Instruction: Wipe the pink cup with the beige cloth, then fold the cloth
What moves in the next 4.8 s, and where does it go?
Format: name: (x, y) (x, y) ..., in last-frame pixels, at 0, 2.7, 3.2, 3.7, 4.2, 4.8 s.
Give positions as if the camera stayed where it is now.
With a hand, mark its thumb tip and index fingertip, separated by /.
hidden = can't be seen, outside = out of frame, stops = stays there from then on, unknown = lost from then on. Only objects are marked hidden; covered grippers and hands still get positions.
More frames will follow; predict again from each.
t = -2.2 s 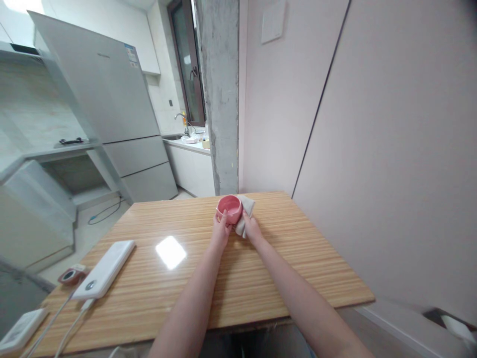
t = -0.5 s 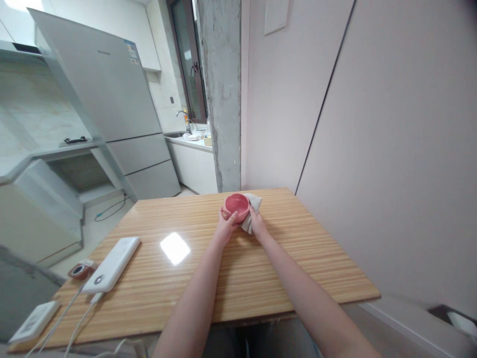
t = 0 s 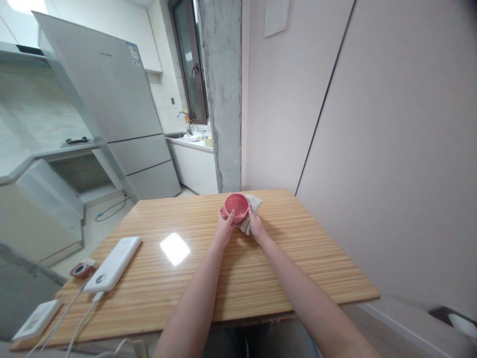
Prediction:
pink cup: (236, 208) (224, 209) (231, 211) (232, 215) (236, 216) (233, 214)
beige cloth: (251, 212) (238, 217) (243, 226) (246, 220) stops
left hand: (233, 208)/(227, 205) (220, 206)/(221, 203) (220, 207)/(227, 204) (223, 211)/(225, 208) stops
right hand: (249, 206)/(242, 206) (236, 213)/(233, 211) (244, 210)/(238, 209) (244, 208)/(236, 208) (245, 210)/(240, 209) (245, 213)/(244, 213)

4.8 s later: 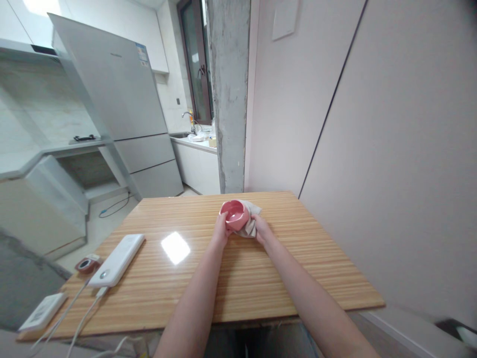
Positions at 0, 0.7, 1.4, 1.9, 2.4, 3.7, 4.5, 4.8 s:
pink cup: (235, 215) (236, 214) (240, 220) (239, 214) (239, 208) (293, 204) stops
beige cloth: (250, 221) (248, 224) (252, 213) (239, 232) (240, 235) (233, 221) stops
right hand: (247, 215)/(246, 215) (247, 212)/(244, 211) (251, 210)/(247, 208) (240, 216)/(241, 223) (239, 222)/(243, 217) (284, 209)/(294, 205) (282, 205)/(296, 197) (242, 227)/(246, 212)

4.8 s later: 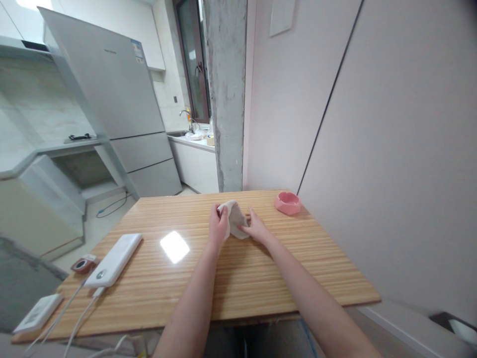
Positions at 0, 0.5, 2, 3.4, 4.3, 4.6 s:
left hand: (226, 208)/(225, 210) (204, 202)/(203, 203) (207, 216)/(208, 220) (207, 218)/(208, 222) (204, 218)/(204, 223) (204, 222)/(204, 222)
right hand: (240, 225)/(244, 210) (258, 205)/(257, 202) (262, 213)/(259, 210) (262, 218)/(264, 209) (261, 223)/(257, 219) (262, 228)/(257, 221)

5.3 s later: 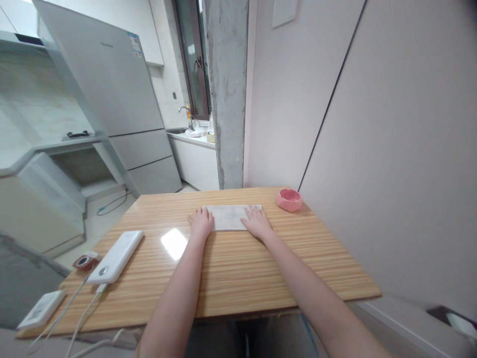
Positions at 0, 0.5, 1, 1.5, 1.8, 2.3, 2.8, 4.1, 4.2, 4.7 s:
pink cup: (289, 200) (289, 200) (289, 200) (289, 200) (289, 200) (289, 200) (289, 200) (289, 200) (288, 197) (272, 198)
beige cloth: (232, 217) (228, 214) (237, 211) (233, 213) (237, 214) (268, 221) (316, 231) stops
left hand: (209, 213)/(207, 210) (205, 216)/(207, 213) (232, 207)/(236, 202) (250, 217)/(250, 211) (233, 216)/(230, 209) (223, 209)/(225, 208) (231, 213)/(232, 218) (234, 216)/(235, 221) (234, 216)/(235, 221) (233, 213)/(236, 212)
right hand: (241, 219)/(245, 209) (249, 216)/(247, 210) (244, 218)/(243, 211) (252, 212)/(247, 207) (250, 210)/(254, 205) (283, 219)/(276, 208) (280, 214)/(275, 205) (269, 202)/(276, 192) (277, 204)/(285, 195) (271, 204)/(273, 202)

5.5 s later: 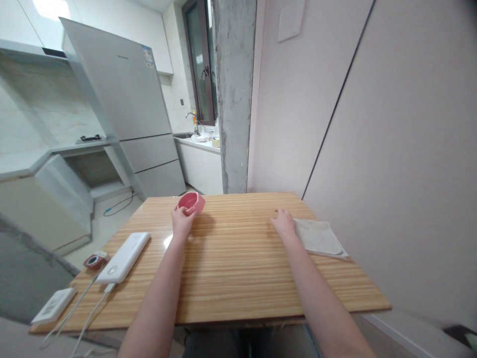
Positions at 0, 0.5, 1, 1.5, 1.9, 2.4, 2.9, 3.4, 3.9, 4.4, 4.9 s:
pink cup: (191, 204) (177, 213) (178, 213) (178, 213) (178, 213) (178, 213) (178, 213) (178, 213) (179, 210) (242, 214) (243, 216)
beige cloth: (320, 238) (320, 238) (261, 242) (224, 253) (188, 243) (162, 254) stops
left hand: (197, 211)/(192, 213) (185, 217)/(180, 217) (220, 215)/(223, 213) (230, 250)/(230, 234) (206, 257)/(209, 245) (206, 237)/(209, 237) (251, 219)/(252, 223) (239, 211)/(241, 213) (186, 217)/(184, 215) (247, 225)/(244, 225) (245, 228)/(243, 227)
right hand: (274, 217)/(276, 211) (289, 222)/(286, 222) (242, 232)/(240, 226) (255, 214)/(257, 215) (250, 218)/(251, 219) (249, 216)/(250, 217) (241, 224)/(242, 216) (245, 216)/(246, 212) (259, 207)/(256, 209) (250, 213)/(250, 208) (247, 215)/(247, 210)

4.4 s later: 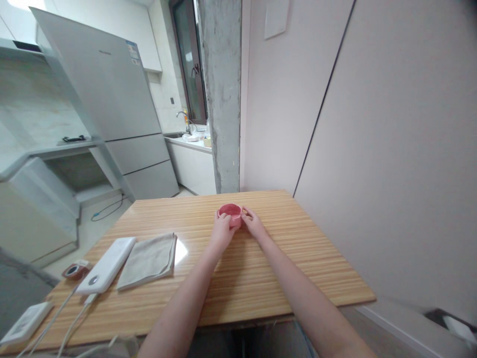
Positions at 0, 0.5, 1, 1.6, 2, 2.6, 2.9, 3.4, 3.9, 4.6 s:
pink cup: (230, 215) (230, 217) (225, 222) (225, 222) (225, 222) (225, 222) (231, 219) (227, 215) (225, 208) (222, 209)
beige cloth: (148, 261) (148, 261) (144, 261) (190, 255) (196, 253) (240, 213) (262, 199) (235, 213) (231, 211) (231, 215)
left hand: (237, 225)/(235, 225) (236, 228)/(234, 227) (169, 231)/(173, 222) (166, 245)/(166, 230) (176, 242)/(176, 243) (227, 191)/(228, 187) (222, 211)/(218, 206) (222, 216)/(220, 209) (219, 206)/(220, 201) (219, 210)/(215, 204)
right hand: (240, 213)/(241, 208) (237, 215)/(238, 210) (242, 212)/(243, 206) (243, 213)/(241, 209) (242, 212)/(240, 211) (246, 212)/(241, 212) (265, 202)/(260, 199) (229, 229)/(228, 223) (225, 220)/(223, 215) (224, 227)/(219, 217)

